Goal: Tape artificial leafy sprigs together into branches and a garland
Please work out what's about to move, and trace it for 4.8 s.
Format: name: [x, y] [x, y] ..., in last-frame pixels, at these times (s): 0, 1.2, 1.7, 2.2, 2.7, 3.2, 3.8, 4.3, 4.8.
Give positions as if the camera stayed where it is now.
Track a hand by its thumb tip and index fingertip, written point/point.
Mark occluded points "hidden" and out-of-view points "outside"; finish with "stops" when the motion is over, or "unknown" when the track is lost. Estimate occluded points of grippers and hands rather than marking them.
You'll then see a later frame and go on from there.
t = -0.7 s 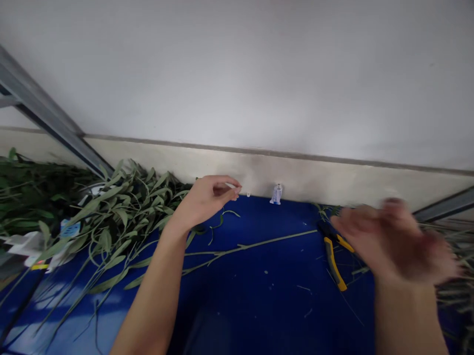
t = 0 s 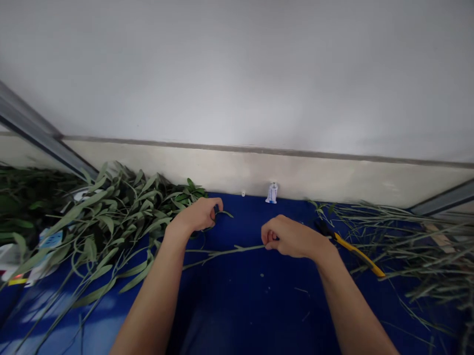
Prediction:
bare green branched stem: [241, 248] [264, 263] stops
forked artificial olive sprig: hidden hidden [125, 205] [123, 190] [129, 206] [143, 194] [176, 165] [313, 180] [283, 239]
right hand: [271, 248]/[267, 251] [282, 239]/[274, 228] [283, 239]/[275, 226] [283, 238]/[276, 224] [283, 238]/[275, 223] [282, 239]/[273, 223] [265, 236]/[260, 223] [305, 183]/[295, 178] [303, 226]/[291, 235]

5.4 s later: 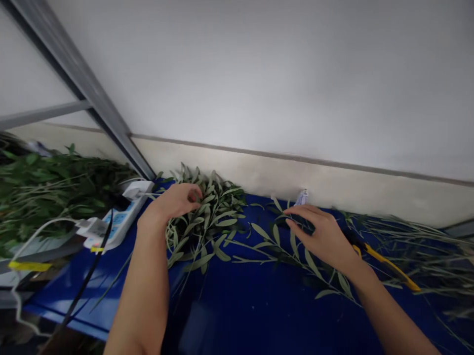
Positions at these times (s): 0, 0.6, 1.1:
artificial olive leaf sprig: [209, 217] [191, 210] [195, 206]
left hand: [198, 206]/[201, 202] [179, 189]/[187, 190] [190, 189]/[200, 192]
right hand: [290, 220]/[282, 214] [211, 213]/[211, 200] [203, 193]/[209, 196]

